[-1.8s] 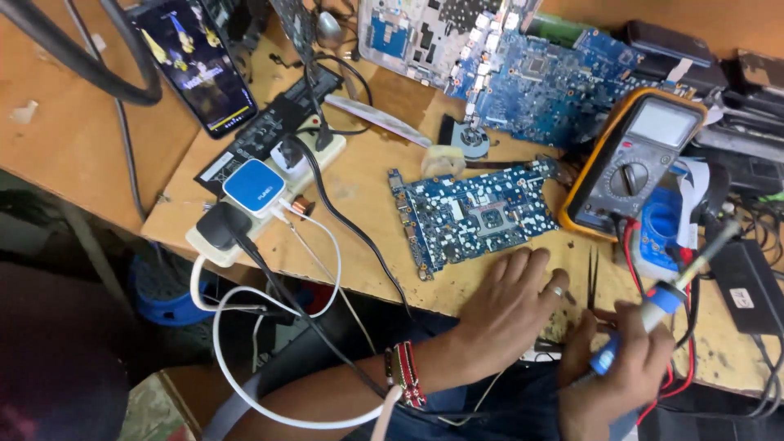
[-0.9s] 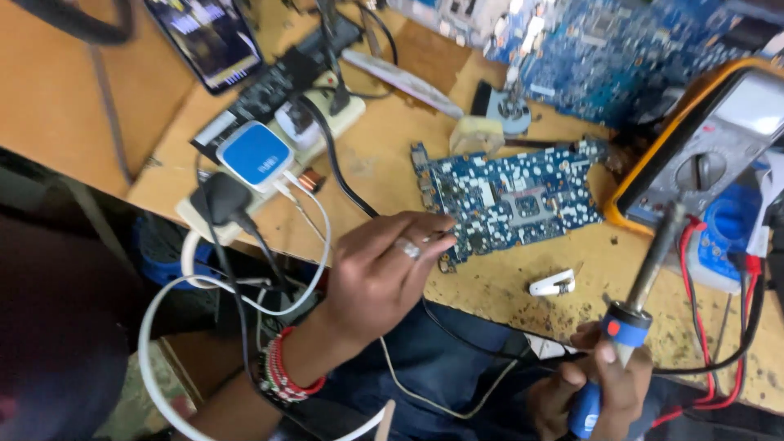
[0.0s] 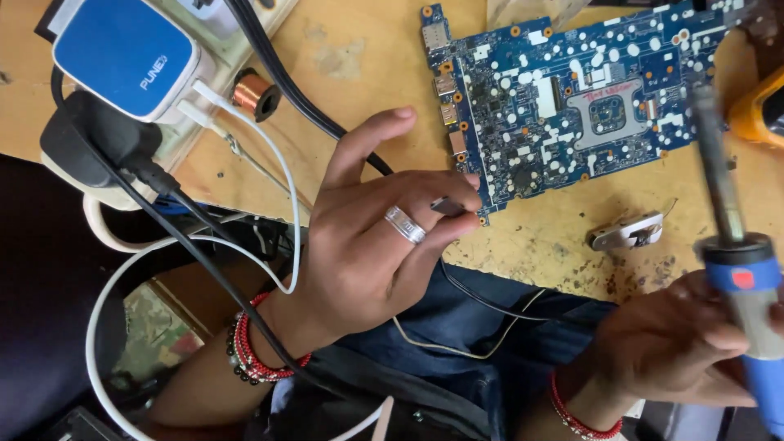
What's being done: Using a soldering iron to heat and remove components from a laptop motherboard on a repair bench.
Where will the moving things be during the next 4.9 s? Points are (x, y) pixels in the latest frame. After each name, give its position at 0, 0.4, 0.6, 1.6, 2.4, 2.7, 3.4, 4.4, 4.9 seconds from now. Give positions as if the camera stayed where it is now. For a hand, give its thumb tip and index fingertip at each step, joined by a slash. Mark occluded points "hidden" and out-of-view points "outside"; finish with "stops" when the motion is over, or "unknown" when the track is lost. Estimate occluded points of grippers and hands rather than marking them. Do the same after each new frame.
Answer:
blue and grey soldering iron: (739, 263) (656, 310) (644, 308) (645, 311) (645, 306) (644, 306) (637, 306) (645, 307) (645, 308)
right hand: (742, 341)/(783, 321) (737, 373)/(731, 355) (721, 361)/(723, 343) (715, 363)/(738, 354) (712, 359)/(738, 346) (712, 358)/(734, 339) (704, 360)/(725, 334) (718, 359)/(715, 336) (722, 356)/(715, 331)

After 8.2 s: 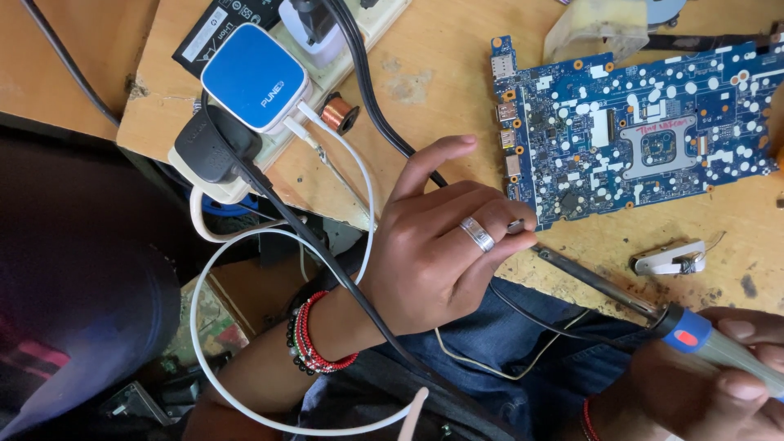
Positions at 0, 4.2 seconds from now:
blue and grey soldering iron: (681, 330) (704, 321)
right hand: (764, 373)/(723, 355) (771, 352)/(747, 321)

